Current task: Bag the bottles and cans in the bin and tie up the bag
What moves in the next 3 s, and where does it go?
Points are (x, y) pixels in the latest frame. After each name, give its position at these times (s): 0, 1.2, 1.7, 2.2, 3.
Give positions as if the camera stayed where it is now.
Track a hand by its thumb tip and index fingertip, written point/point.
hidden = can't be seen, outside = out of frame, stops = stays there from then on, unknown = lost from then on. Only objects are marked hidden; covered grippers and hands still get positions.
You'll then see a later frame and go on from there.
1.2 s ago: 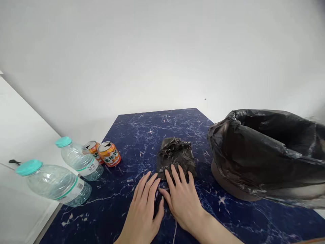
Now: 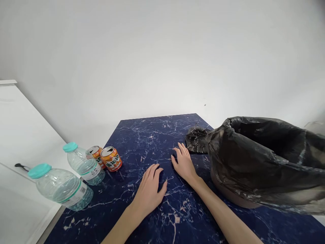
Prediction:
small brown waste bin: (247, 180) (247, 180) (247, 180) (247, 180) (165, 155)
black bin liner bag: (267, 159) (267, 159) (267, 159) (267, 159) (165, 141)
left hand: (165, 181)/(165, 170) (165, 174)/(167, 167) stops
right hand: (173, 156)/(173, 150) (171, 161)/(168, 155) (236, 228)/(225, 220) (272, 204)/(262, 183) (172, 174)/(173, 158)

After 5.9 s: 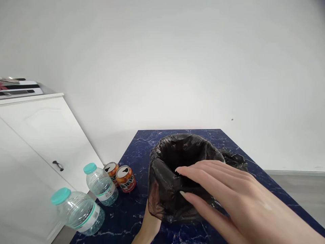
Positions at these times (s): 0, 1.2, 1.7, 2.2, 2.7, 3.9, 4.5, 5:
black bin liner bag: (180, 173) (186, 182) stops
clear plastic bottle with teal cap: (79, 212) (79, 212) (94, 196) hidden (194, 146) (202, 175) stops
clear plastic bottle with teal cap: (102, 185) (102, 185) (102, 185) (102, 185) (102, 185) (102, 185) (105, 186) (109, 153)

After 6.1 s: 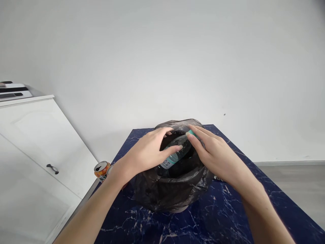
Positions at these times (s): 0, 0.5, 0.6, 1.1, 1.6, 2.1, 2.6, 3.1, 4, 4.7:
orange soda can: (113, 181) (113, 181) (113, 181) (121, 178) (141, 133) (172, 174) stops
orange soda can: (103, 171) (103, 171) (103, 171) (103, 171) (103, 171) (103, 171) (103, 171) (108, 174) (178, 156) (184, 160)
left hand: (183, 146)/(176, 131) (116, 144)/(110, 140) (119, 154)/(110, 149) (121, 174)/(119, 160) (150, 145)/(123, 109) (184, 160)/(176, 125) (115, 146)/(105, 139) (109, 168)/(99, 163) (185, 167)/(169, 126) (141, 132)/(139, 127)
right hand: (187, 135)/(185, 126) (195, 130)/(191, 124) (193, 131)/(189, 125) (187, 133)/(185, 127) (191, 131)/(192, 119) (197, 128)/(196, 117) (192, 133)/(187, 129) (188, 136)/(184, 130) (195, 131)/(193, 122) (201, 126)/(199, 124)

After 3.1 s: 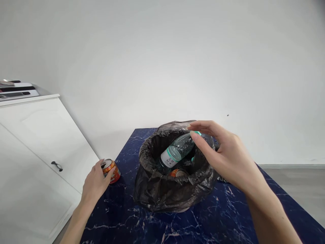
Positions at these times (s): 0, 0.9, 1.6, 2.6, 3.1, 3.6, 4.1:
black bin liner bag: (175, 180) (175, 180) (175, 180) (178, 166) (173, 158) (172, 159) (174, 154)
orange soda can: (111, 171) (185, 154) (186, 157) stops
left hand: (113, 166)/(103, 161) (189, 165)/(173, 125) (145, 131)/(143, 126) (145, 135)/(146, 136) (135, 131)/(120, 123) (119, 130)/(111, 124) (117, 128)/(111, 121)
right hand: (192, 134)/(189, 129) (200, 129)/(197, 121) (206, 125)/(203, 123) (240, 111)/(243, 111) (229, 112)/(223, 109) (238, 112)/(233, 106) (261, 112)/(257, 108)

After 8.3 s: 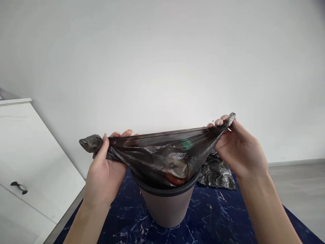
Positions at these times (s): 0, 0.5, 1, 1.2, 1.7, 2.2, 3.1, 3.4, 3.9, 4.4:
black bin liner bag: (165, 157) (165, 158) (163, 158) (163, 158) (166, 158) (164, 159) (173, 172) (176, 172) (184, 175) (190, 187)
left hand: (106, 139)/(114, 134) (107, 142)/(107, 135) (106, 142)/(104, 136) (105, 142)/(104, 135) (106, 140)/(103, 140) (106, 140)/(103, 140) (150, 166)/(151, 183) (165, 170)/(170, 188) (172, 149)/(181, 167) (175, 160)/(180, 180)

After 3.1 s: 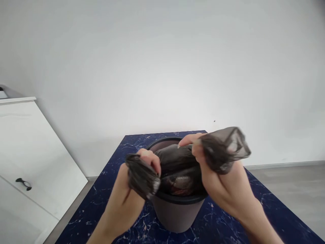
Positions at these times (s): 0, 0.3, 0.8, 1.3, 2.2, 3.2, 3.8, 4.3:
black bin liner bag: (177, 168) (180, 168) (188, 170) (194, 181) (202, 185) (205, 192) (234, 194) (202, 182)
left hand: (154, 162)/(156, 178) (169, 166)/(174, 182) (177, 146)/(185, 162) (180, 156)/(184, 175) (188, 134)/(181, 172) (194, 176)/(217, 183) (229, 184)/(251, 201) (223, 213)/(172, 134)
right hand: (192, 148)/(180, 147) (182, 156)/(169, 152) (202, 132)/(192, 147) (199, 135)/(203, 159) (222, 124)/(221, 147) (200, 158)/(207, 174) (188, 203)/(184, 188) (203, 151)/(184, 158)

